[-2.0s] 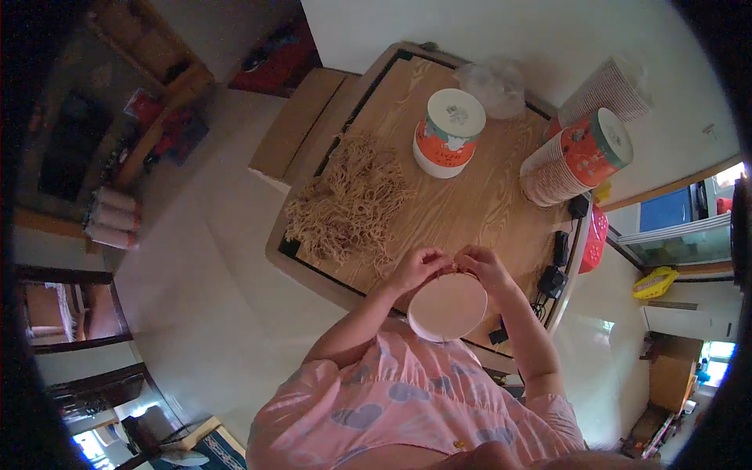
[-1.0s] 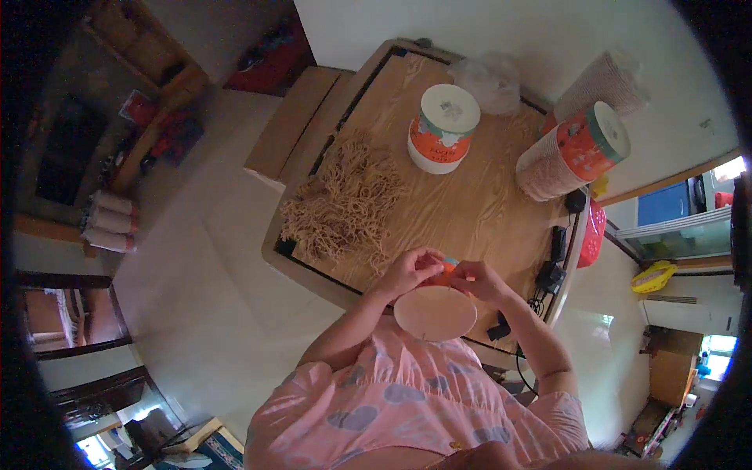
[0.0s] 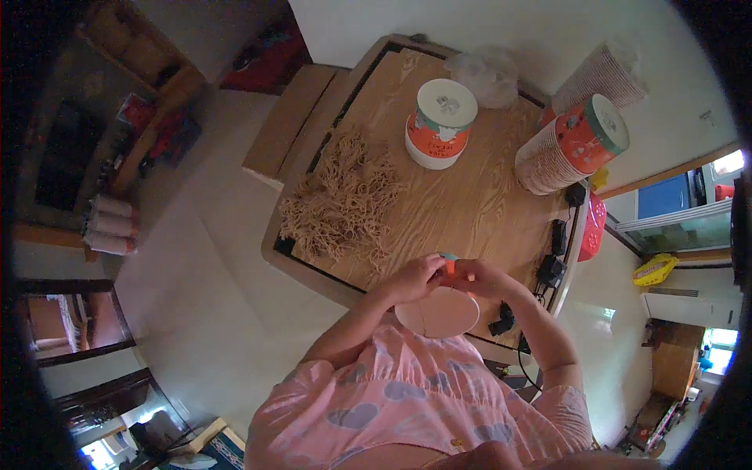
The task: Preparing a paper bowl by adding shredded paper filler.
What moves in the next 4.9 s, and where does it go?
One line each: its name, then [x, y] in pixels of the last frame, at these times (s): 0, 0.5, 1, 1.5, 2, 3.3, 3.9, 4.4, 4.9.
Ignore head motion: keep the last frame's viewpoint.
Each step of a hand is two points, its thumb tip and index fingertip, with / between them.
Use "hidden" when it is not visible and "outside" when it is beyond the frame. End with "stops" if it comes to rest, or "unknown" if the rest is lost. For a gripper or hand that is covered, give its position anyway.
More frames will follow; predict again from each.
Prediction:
orange printed paper bucket: [438, 303] [439, 302] [440, 302] [440, 302] [438, 301] [438, 301] [443, 290] [459, 239] [490, 209]
left hand: [440, 278]/[446, 266] [442, 279]/[449, 266] [445, 279]/[445, 273] [443, 282]/[444, 273] [443, 282]/[445, 272] [443, 279]/[445, 273] [445, 271]/[443, 265] [421, 244]/[416, 240] [424, 227]/[418, 225]
right hand: [451, 288]/[455, 284] [456, 285]/[452, 275] [464, 284]/[459, 280] [463, 290]/[457, 283] [462, 288]/[456, 283] [463, 290]/[454, 283] [466, 247]/[462, 238] [506, 215]/[501, 212] [546, 209]/[548, 204]

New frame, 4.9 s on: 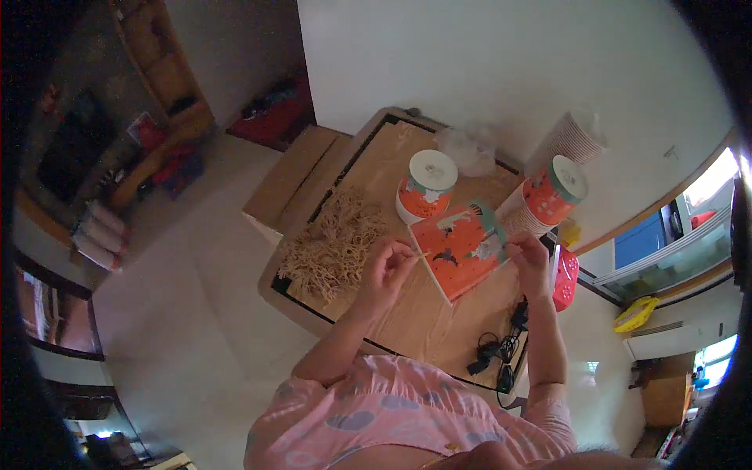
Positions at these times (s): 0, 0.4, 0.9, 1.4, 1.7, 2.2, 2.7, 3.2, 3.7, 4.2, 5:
orange printed paper bucket: [462, 249] [507, 225] [562, 217] [575, 205] [588, 183] [575, 177] [562, 184] [560, 187] stops
left hand: [411, 262]/[406, 260] [443, 275]/[441, 259] [530, 299]/[534, 286] [573, 276]/[580, 247] [583, 227]/[585, 222] [559, 213]/[562, 214] [549, 218]/[552, 220] [547, 227]/[549, 228] [551, 238]/[553, 238] [552, 235]/[555, 234] [540, 232]/[545, 232]
right hand: [509, 249]/[509, 244] [552, 237]/[553, 236] [594, 256]/[601, 255] [600, 249]/[604, 252] [611, 207]/[613, 203] [598, 189]/[600, 186] [581, 192]/[583, 188] [579, 196]/[580, 191] [581, 193]/[583, 190] [578, 197]/[578, 191] [577, 196]/[574, 186]

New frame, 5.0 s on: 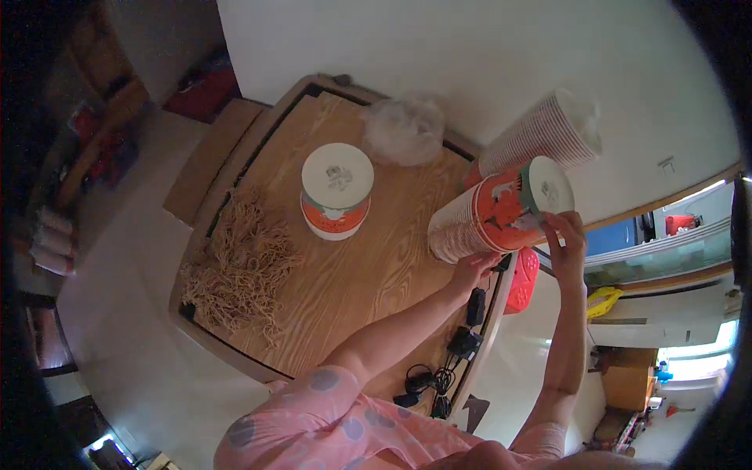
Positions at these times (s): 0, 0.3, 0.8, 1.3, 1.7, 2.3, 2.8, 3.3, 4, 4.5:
orange printed paper bucket: [336, 188] [336, 188] [336, 188] [336, 188] [336, 188] [347, 189] [354, 189] [336, 271] [335, 330] [338, 336]
left hand: [492, 255]/[498, 254] [486, 260]/[491, 259] [445, 291]/[449, 286] [321, 269]/[322, 274] [304, 207]/[308, 209] [313, 198]/[313, 201] [313, 196]/[313, 198] [283, 238]/[285, 233] [267, 330]/[267, 328] [234, 331]/[234, 328]
right hand: [550, 227]/[548, 214] [544, 228]/[544, 217] [540, 227]/[538, 215] [445, 215]/[445, 204] [386, 218]/[387, 215] [385, 211]/[383, 211] [390, 207]/[389, 205] [410, 266]/[404, 264] [332, 354]/[334, 350] [268, 355]/[267, 349]

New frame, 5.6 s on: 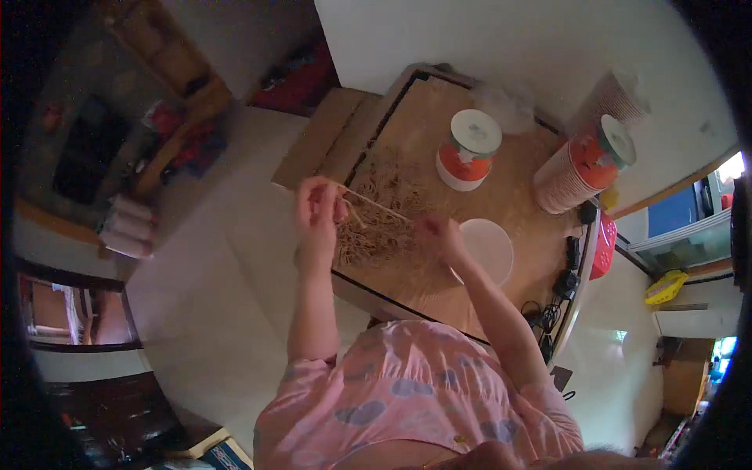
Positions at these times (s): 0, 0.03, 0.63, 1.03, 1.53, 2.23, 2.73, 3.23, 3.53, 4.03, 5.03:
orange printed paper bucket: [482, 251] [482, 251] [482, 251] [482, 251] [482, 251] [482, 251] [479, 257] [470, 277] [477, 272] stops
tan paper twine strand: [369, 202] [365, 203] [429, 286] [436, 294] [437, 291] [450, 277] [525, 266] [513, 270] [458, 274] [459, 273] [453, 265]
left hand: [335, 186]/[336, 186] [329, 188]/[330, 188] [426, 290]/[427, 282] [430, 294]/[432, 290] [430, 291]/[431, 288] [444, 272]/[442, 272] [488, 228]/[490, 223] [438, 269]/[439, 253] [449, 276]/[453, 265] [455, 272]/[453, 272] [450, 262]/[449, 263]
right hand: [421, 230]/[421, 227] [422, 238]/[422, 233] [435, 306]/[439, 272] [433, 304]/[437, 287] [438, 298]/[443, 284] [454, 279]/[455, 278] [531, 264]/[532, 265] [517, 266]/[517, 268] [470, 277]/[469, 279] [463, 277]/[464, 278] [459, 271]/[460, 270]

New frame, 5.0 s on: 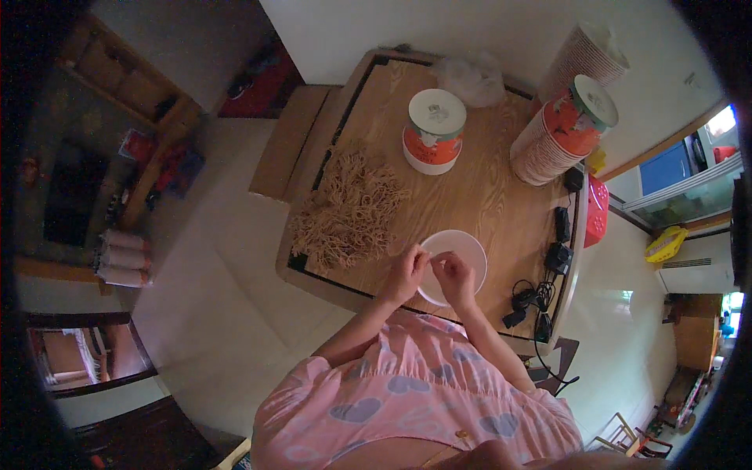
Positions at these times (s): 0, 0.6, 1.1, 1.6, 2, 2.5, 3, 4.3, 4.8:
left hand: [425, 254]/[424, 255] [413, 242]/[420, 237] [415, 246]/[424, 238] [415, 249]/[423, 241] [415, 249]/[423, 241] [415, 250]/[424, 240] [415, 252]/[425, 240] [419, 250]/[423, 245] [417, 250]/[419, 248]
right hand: [436, 263]/[437, 261] [431, 250]/[433, 250] [430, 249]/[432, 248] [432, 255]/[434, 254] [431, 254]/[433, 253] [430, 253]/[431, 254] [431, 253]/[432, 254] [432, 255]/[434, 252] [399, 284]/[395, 275]

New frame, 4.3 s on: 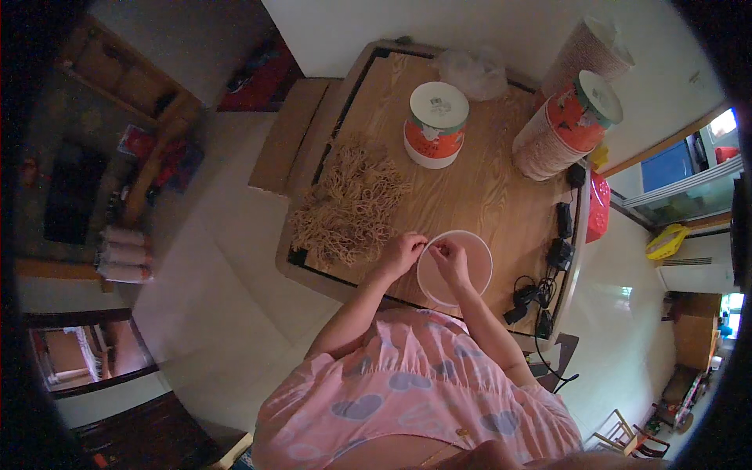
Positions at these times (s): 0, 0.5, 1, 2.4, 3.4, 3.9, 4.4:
orange printed paper bucket: [454, 268] [460, 269] [454, 271] [444, 245] [452, 258] stops
left hand: [419, 245]/[423, 240] [416, 245]/[419, 244] [423, 242]/[423, 242] [413, 221]/[412, 218] [425, 230]/[424, 224] stops
right hand: [432, 250]/[434, 247] [399, 280]/[394, 271] [457, 214]/[434, 206] [447, 322]/[444, 317] [473, 299]/[466, 286] [447, 325]/[434, 307] [448, 312]/[443, 300]

